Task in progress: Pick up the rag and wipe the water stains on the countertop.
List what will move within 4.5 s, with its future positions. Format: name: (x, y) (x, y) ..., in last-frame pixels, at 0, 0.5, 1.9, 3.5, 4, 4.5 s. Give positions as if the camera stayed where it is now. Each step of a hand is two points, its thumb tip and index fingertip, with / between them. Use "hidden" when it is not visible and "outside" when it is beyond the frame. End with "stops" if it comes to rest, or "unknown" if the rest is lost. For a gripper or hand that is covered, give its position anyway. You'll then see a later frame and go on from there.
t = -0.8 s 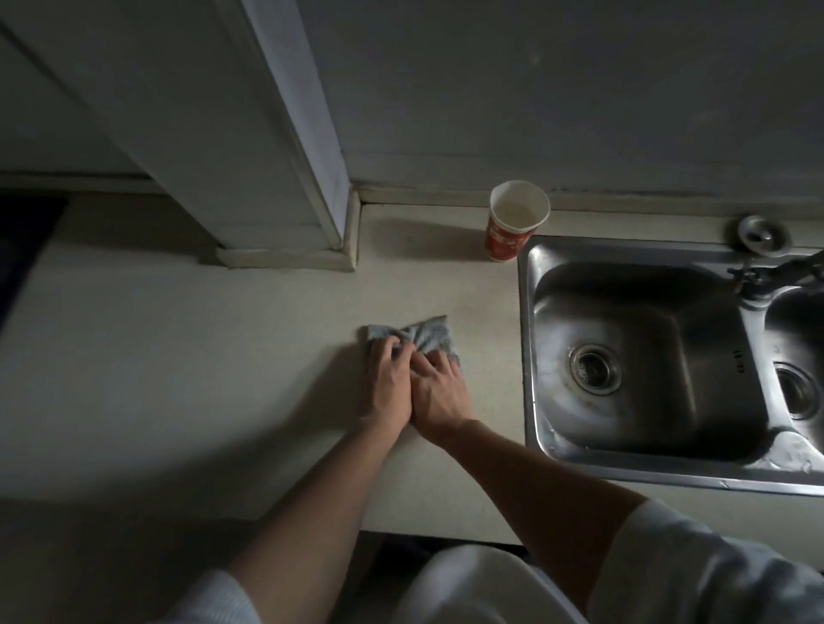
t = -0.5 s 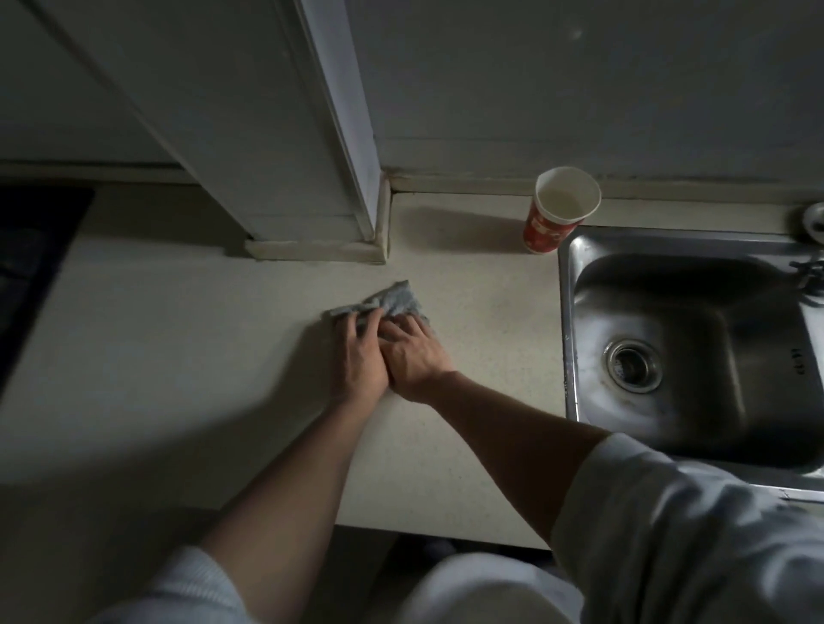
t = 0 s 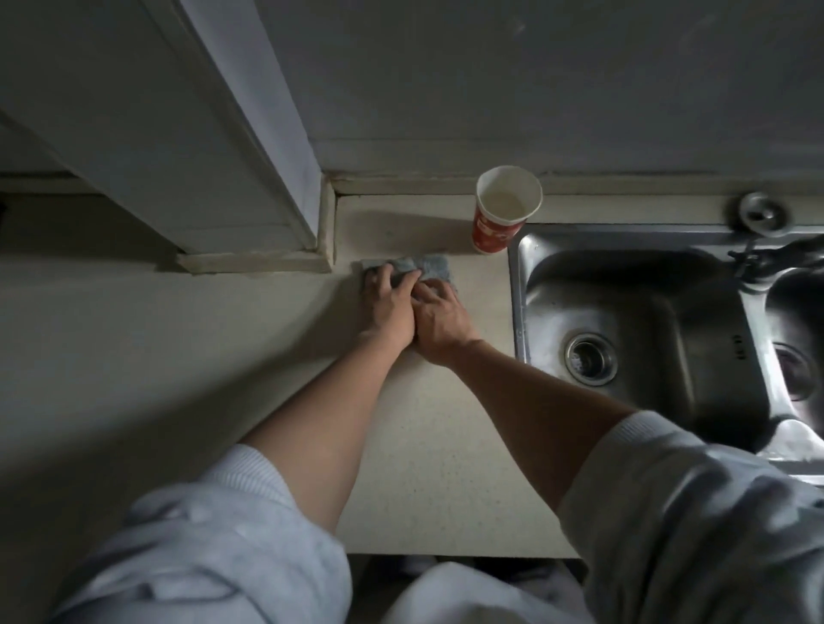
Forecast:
gray cloth rag: (407, 274) (505, 292) (384, 443) (545, 467) (436, 451) (224, 452)
left hand: (407, 298)/(410, 269) (523, 309)/(516, 289) (379, 467)/(387, 438) (537, 480)/(539, 460) (437, 465)/(424, 441) (216, 473)/(216, 457)
right hand: (398, 334)/(396, 290) (501, 345)/(495, 313) (383, 515)/(376, 477) (536, 518)/(525, 486) (444, 510)/(422, 483) (231, 497)/(222, 473)

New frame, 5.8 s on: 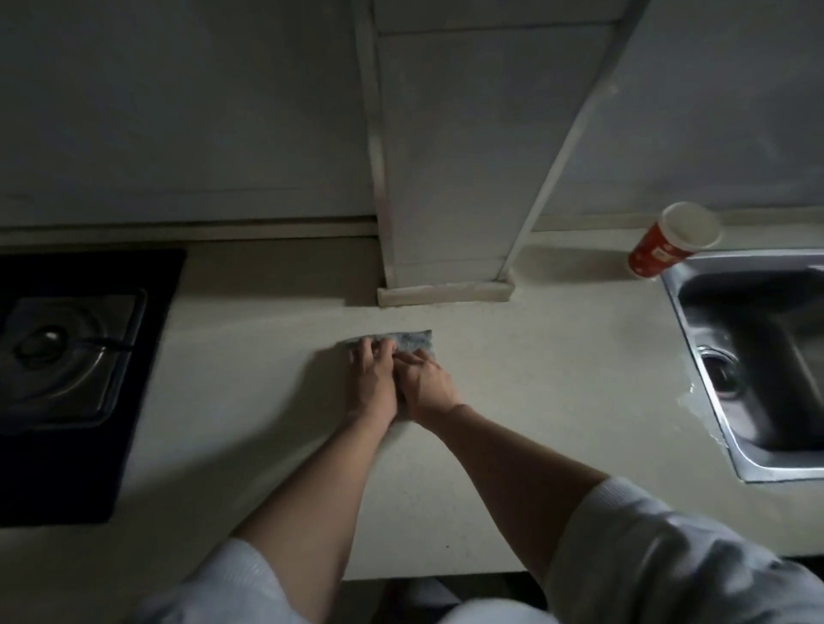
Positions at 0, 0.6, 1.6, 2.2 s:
gray cloth rag: (393, 350) (643, 337) (571, 292) (552, 240)
left hand: (383, 355)/(385, 338) (644, 343)/(641, 334) (576, 294)/(557, 296) (557, 251)/(551, 238)
right hand: (391, 394)/(383, 359) (640, 381)/(631, 339) (570, 339)/(568, 294) (552, 292)/(555, 247)

